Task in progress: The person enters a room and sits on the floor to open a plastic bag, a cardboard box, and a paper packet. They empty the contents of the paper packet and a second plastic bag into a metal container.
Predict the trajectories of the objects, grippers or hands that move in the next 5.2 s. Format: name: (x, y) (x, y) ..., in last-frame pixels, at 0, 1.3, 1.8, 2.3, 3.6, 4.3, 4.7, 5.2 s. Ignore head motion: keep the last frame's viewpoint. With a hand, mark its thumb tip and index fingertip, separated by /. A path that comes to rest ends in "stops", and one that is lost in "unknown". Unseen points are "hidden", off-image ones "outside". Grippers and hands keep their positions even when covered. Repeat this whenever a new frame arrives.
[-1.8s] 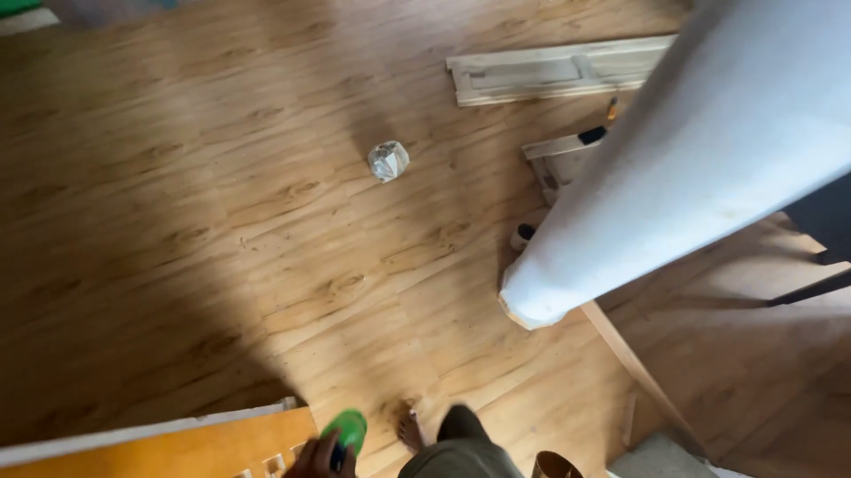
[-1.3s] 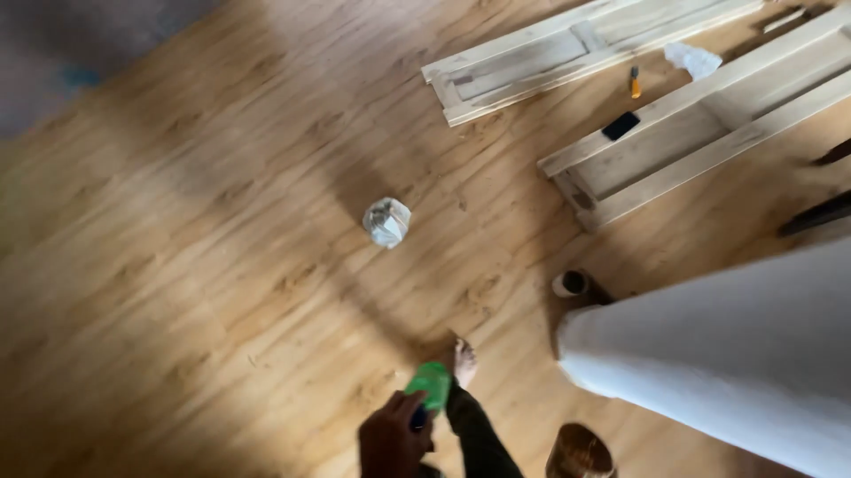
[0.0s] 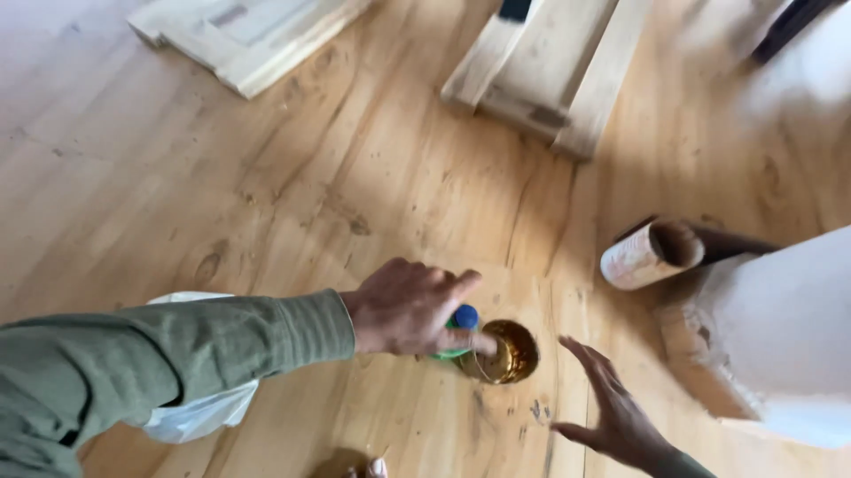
dark brown folded scrap: hidden (315, 292) (327, 363) (339, 330) stops
white plastic carrier bag: (199, 392) (199, 392) (199, 392) (182, 351) (314, 386) (312, 394) (309, 393) (315, 384)
left hand: (482, 351)/(467, 288) (305, 265)/(321, 276) (246, 339)/(248, 310) (188, 333)/(145, 305) (280, 436)/(266, 419) (273, 445)/(261, 437) (269, 451)/(258, 445) (273, 448)/(270, 432)
right hand: (553, 425)/(571, 338) (315, 434)/(299, 367) (328, 367)/(324, 346) (307, 384)/(315, 332) (311, 424)/(284, 414) (271, 456)/(266, 437) (280, 453)/(277, 439) (280, 456)/(273, 443)

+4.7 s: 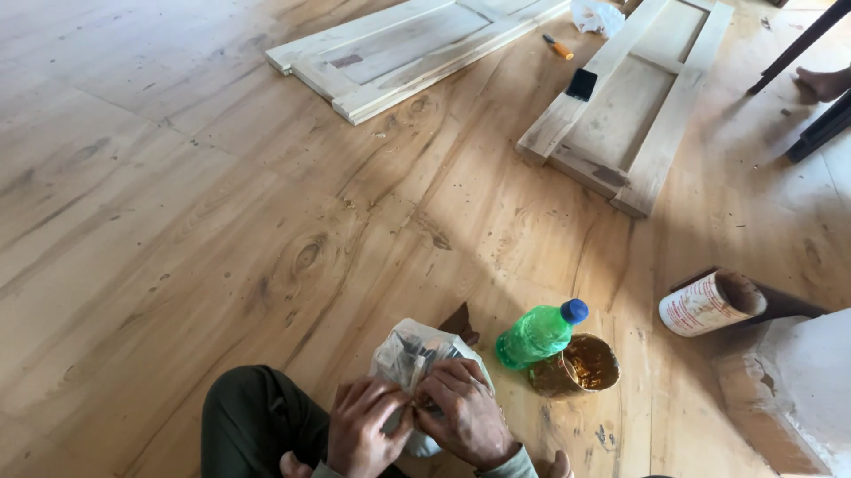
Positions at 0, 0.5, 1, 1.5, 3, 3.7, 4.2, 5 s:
white plastic carrier bag: (425, 372) (431, 365) (432, 367) (429, 371) (407, 362) (407, 362) (411, 363) (384, 354)
left hand: (409, 407)/(404, 398) (405, 409)/(408, 391) (409, 412)/(401, 410) (390, 393)/(387, 387) (388, 404)/(413, 375) (374, 371)/(369, 354) (353, 355)/(350, 336) (365, 308)/(373, 303)
right hand: (419, 412)/(422, 395) (419, 414)/(419, 398) (414, 411)/(414, 397) (417, 415)/(422, 401) (433, 388)/(433, 383) (443, 398)/(450, 385) (479, 396)/(494, 392) (438, 375)/(440, 353)

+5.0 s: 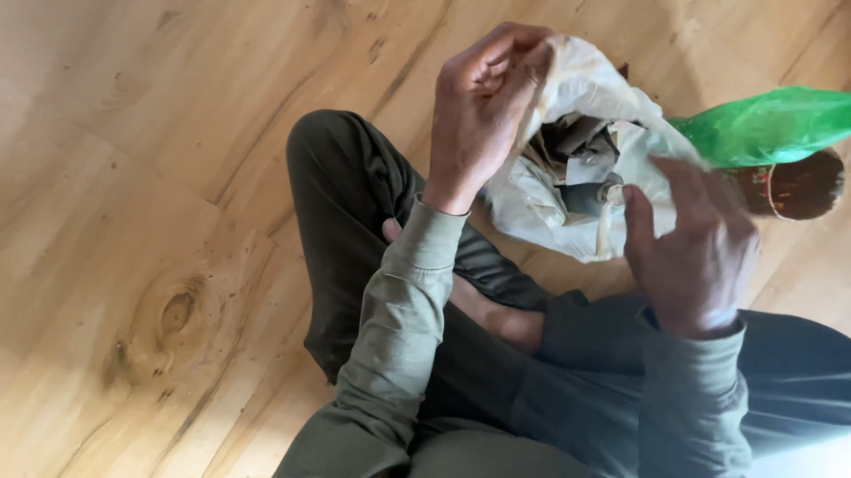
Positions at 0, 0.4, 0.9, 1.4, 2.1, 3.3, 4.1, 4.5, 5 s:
white plastic carrier bag: (585, 153) (596, 135) (595, 175) (565, 171) (482, 89) (298, 21) stops
small printed cardboard box: hidden hidden hidden (620, 181) outside outside outside outside outside
left hand: (549, 65)/(559, 59) (503, 50)/(520, 36) (494, 98)/(505, 67) (484, 91)/(475, 96) (384, 14)/(380, 25) (783, 257)/outside (793, 369)/outside (733, 357)/(778, 315) (732, 353)/(762, 316)
right hand: (630, 192)/(649, 161) (547, 130)/(544, 103) (593, 169)/(601, 150) (625, 184)/(634, 181) outside (798, 328)/(820, 323) (802, 371)/(799, 349) (768, 356)/(776, 342) outside

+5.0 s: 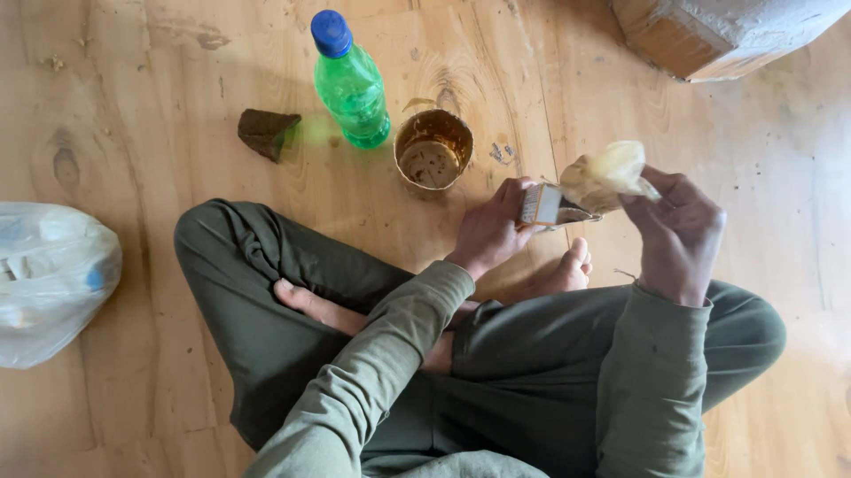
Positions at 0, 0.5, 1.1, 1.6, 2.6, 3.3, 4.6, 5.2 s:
small printed cardboard box: (552, 206) (538, 240) stops
thin yellowish translucent packet: (606, 178) (581, 186) (532, 199) (527, 181) (415, 160) (409, 150) (420, 147) (410, 141)
left hand: (544, 226)/(530, 182) (557, 236)/(529, 172) (511, 197)/(516, 169) (479, 175)/(490, 155) (357, 149)/(369, 138) (352, 164)/(373, 145) (387, 159)/(382, 150) (370, 139)/(363, 135)
right hand: (625, 190)/(631, 172) (605, 195)/(610, 185) (570, 198)/(574, 175) (602, 185)/(619, 175) (474, 158)/(475, 147) (468, 133)/(471, 135) (460, 139)/(464, 130) (456, 156)/(465, 111)

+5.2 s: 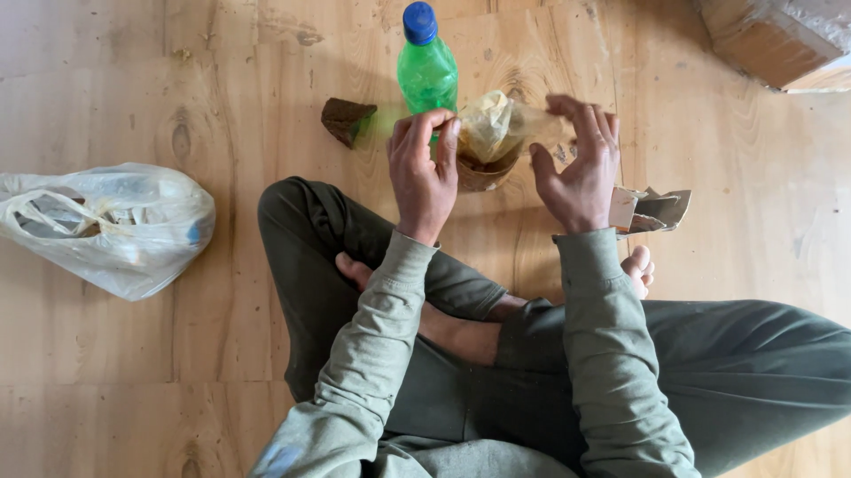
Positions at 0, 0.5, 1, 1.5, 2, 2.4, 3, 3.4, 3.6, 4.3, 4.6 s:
thin yellowish translucent packet: (492, 127) (487, 137) (487, 130) (484, 115) (481, 117) (476, 119) (475, 126) (478, 116) stops
left hand: (456, 123)/(450, 119) (457, 148)/(448, 121) (447, 125)/(443, 118) (420, 121)/(421, 112) (412, 118)/(416, 108) (404, 117)/(405, 106) (441, 139)/(427, 105) (449, 140)/(441, 113) (448, 137)/(440, 112) stops
right hand: (534, 146)/(549, 102) (511, 140)/(503, 114) (513, 147)/(531, 91) (546, 125)/(550, 116) (524, 140)/(538, 111) (522, 137)/(534, 114) (521, 134)/(518, 110) (511, 134)/(530, 96) (516, 137)/(526, 117) (530, 133)/(539, 118) (535, 127)/(538, 116)

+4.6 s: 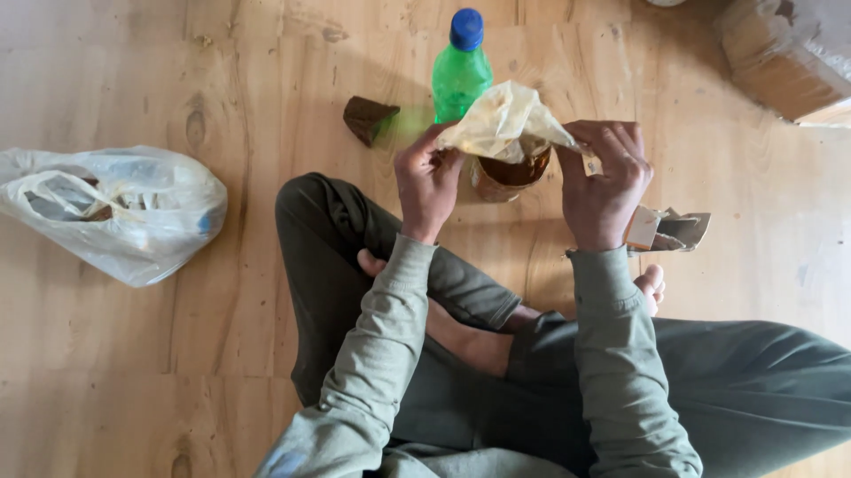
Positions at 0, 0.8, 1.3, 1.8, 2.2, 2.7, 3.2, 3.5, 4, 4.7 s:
thin yellowish translucent packet: (503, 125) (496, 141) (503, 121) (521, 127) (519, 132) (517, 137) (513, 136) (510, 137) (508, 149) (509, 153)
left hand: (467, 144)/(463, 118) (452, 141)/(453, 129) (475, 145)/(459, 119) (468, 146)/(461, 123) (472, 150)/(469, 126) (463, 164)/(467, 120) (462, 153)/(467, 128) (457, 151)/(464, 128) (464, 153)/(471, 134) (478, 155)/(444, 94)
right hand: (560, 141)/(565, 131) (537, 162)/(541, 138) (533, 154)/(543, 131) (542, 150)/(547, 140) (534, 156)/(542, 141) (539, 160)/(554, 119) (542, 151)/(562, 126) (537, 153)/(542, 134) stops

